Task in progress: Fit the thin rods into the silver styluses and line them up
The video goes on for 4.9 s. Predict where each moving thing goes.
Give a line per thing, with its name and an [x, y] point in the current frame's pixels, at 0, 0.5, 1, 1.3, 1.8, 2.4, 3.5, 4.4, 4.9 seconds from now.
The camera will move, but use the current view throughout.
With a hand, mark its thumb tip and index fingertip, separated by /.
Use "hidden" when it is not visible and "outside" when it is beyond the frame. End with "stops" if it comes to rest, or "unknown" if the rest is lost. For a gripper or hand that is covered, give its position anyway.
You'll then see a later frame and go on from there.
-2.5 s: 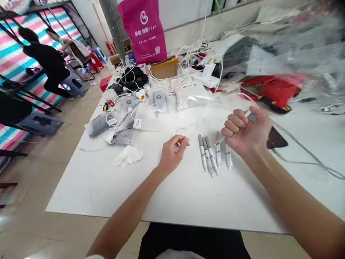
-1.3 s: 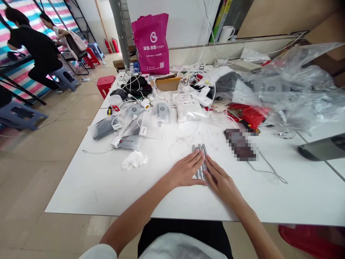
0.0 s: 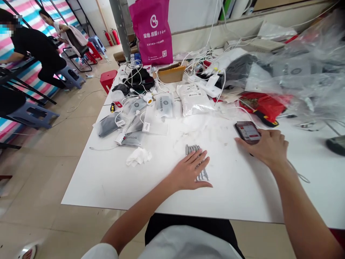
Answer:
silver stylus with gray grip: [188, 150] [187, 155] [187, 161] [188, 162] [183, 152] [180, 149] [177, 143] [192, 141] [192, 143]
silver stylus with gray grip: [190, 150] [191, 156] [191, 163] stops
silver stylus with gray grip: [193, 149] [194, 156] [194, 163] stops
silver stylus with gray grip: [195, 148] [196, 156] [198, 163] stops
silver stylus with gray grip: [197, 148] [199, 156] [201, 164] stops
left hand: [213, 188]/[210, 159] [204, 168]/[203, 152] [186, 149]/[183, 145] [190, 157]/[187, 152] [181, 155]/[183, 149] [180, 145]/[180, 141] [172, 143]/[170, 140] [189, 139]/[189, 138] [191, 140]/[189, 140]
right hand: [238, 138]/[259, 130] [239, 134]/[257, 128] [224, 132]/[238, 122] [206, 134]/[208, 131] [207, 136]/[208, 136] [207, 136]/[208, 136] unknown

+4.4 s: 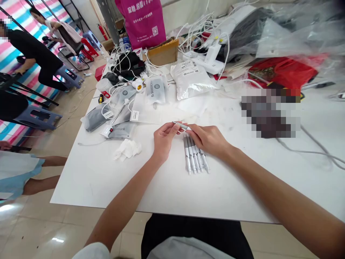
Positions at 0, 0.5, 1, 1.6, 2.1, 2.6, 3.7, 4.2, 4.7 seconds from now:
silver stylus with gray grip: [184, 127] [183, 130] [183, 129] [183, 129] [181, 129] [181, 128] [175, 122] [176, 122] [179, 125]
left hand: [179, 124]/[181, 124] [182, 126]/[180, 126] [184, 129]/[183, 125] [183, 128]/[182, 122] [182, 127]/[174, 126] [181, 126]/[176, 118] [169, 119]/[167, 122] [163, 118]/[161, 121] [176, 122]/[171, 123]
right hand: [188, 131]/[186, 129] [188, 133]/[188, 135] [188, 133]/[187, 135] [188, 133]/[191, 137] [187, 134]/[192, 139] [188, 132]/[192, 137] [192, 126]/[188, 125] [190, 127]/[191, 123] [190, 130]/[187, 128]

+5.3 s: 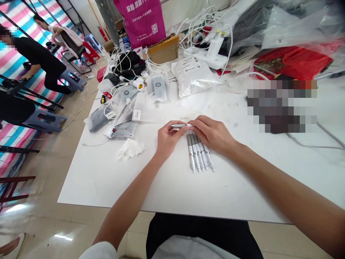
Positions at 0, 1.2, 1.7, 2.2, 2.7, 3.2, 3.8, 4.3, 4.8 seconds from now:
silver stylus with gray grip: [184, 126] [183, 124] [184, 124] [186, 127] [174, 119] [180, 124] [181, 123] [178, 127] [175, 138]
left hand: [189, 127]/[186, 125] [187, 126]/[184, 125] [187, 126]/[185, 125] [185, 125]/[186, 123] [175, 118]/[182, 117] [181, 122]/[187, 123] [181, 122]/[187, 124] [182, 122]/[180, 117] [179, 131]/[180, 124]
right hand: [192, 128]/[190, 126] [192, 129]/[191, 127] [193, 129]/[192, 129] [190, 134]/[190, 131] [186, 146]/[180, 134] [184, 146]/[180, 144] [185, 146]/[181, 144] [182, 151]/[184, 141] [186, 145]/[193, 141]

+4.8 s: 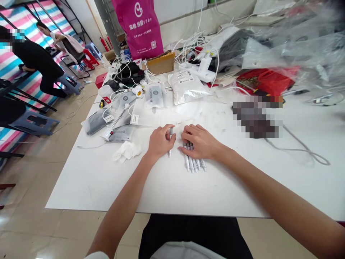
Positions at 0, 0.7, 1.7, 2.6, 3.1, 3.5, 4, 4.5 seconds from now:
silver stylus with gray grip: [187, 162] [185, 149] [185, 131] [184, 132] [181, 134] [183, 130] [180, 129] [166, 126]
left hand: [174, 135]/[175, 128] [172, 129]/[173, 129] [181, 131]/[185, 124] [183, 131]/[181, 127] [182, 130]/[178, 133] [186, 134]/[179, 123] [179, 127]/[175, 127] [160, 119]/[163, 122]
right hand: [181, 148]/[186, 144] [183, 143]/[188, 144] [184, 135]/[186, 136] [184, 136]/[186, 134] [182, 138]/[183, 138] [183, 134]/[185, 129] [184, 134]/[181, 129] [189, 127]/[195, 111]

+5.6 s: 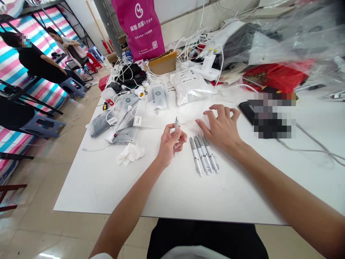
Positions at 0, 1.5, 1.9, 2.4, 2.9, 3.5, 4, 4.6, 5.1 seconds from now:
silver stylus with gray grip: [176, 131] [176, 126] [175, 124] [173, 123] [176, 126] [182, 133] [184, 129] [189, 131] [189, 130]
left hand: [180, 127]/[182, 128] [176, 125]/[173, 124] [175, 124]/[174, 122] [173, 124]/[172, 121] [179, 127]/[178, 124] [191, 136]/[184, 132] [180, 127]/[178, 127] [181, 128]/[182, 124] [181, 128]/[183, 125]
right hand: [199, 121]/[203, 115] [195, 129]/[189, 126] [197, 127]/[193, 125] [196, 126]/[194, 123] [194, 129]/[191, 128] [190, 135]/[186, 133] [191, 133]/[189, 133] stops

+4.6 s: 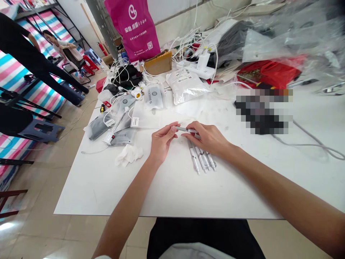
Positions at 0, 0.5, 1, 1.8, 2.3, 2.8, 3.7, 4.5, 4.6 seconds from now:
silver stylus with gray grip: [185, 130] [185, 129] [182, 128] [183, 130] [182, 130] [182, 131] [170, 137] stops
left hand: [177, 127]/[178, 123] [177, 127]/[179, 124] [177, 128]/[179, 124] [178, 128]/[177, 126] [179, 131]/[177, 121] [170, 125]/[173, 122] [170, 124]/[179, 127] [167, 122]/[176, 132] [167, 122]/[177, 131]
right hand: [185, 134]/[188, 131] [186, 133]/[187, 130] [187, 131]/[188, 132] [186, 132]/[188, 132] [187, 132]/[187, 136] [190, 126]/[188, 127] [233, 117]/[250, 105] [248, 137]/[257, 123] [248, 136]/[256, 125]

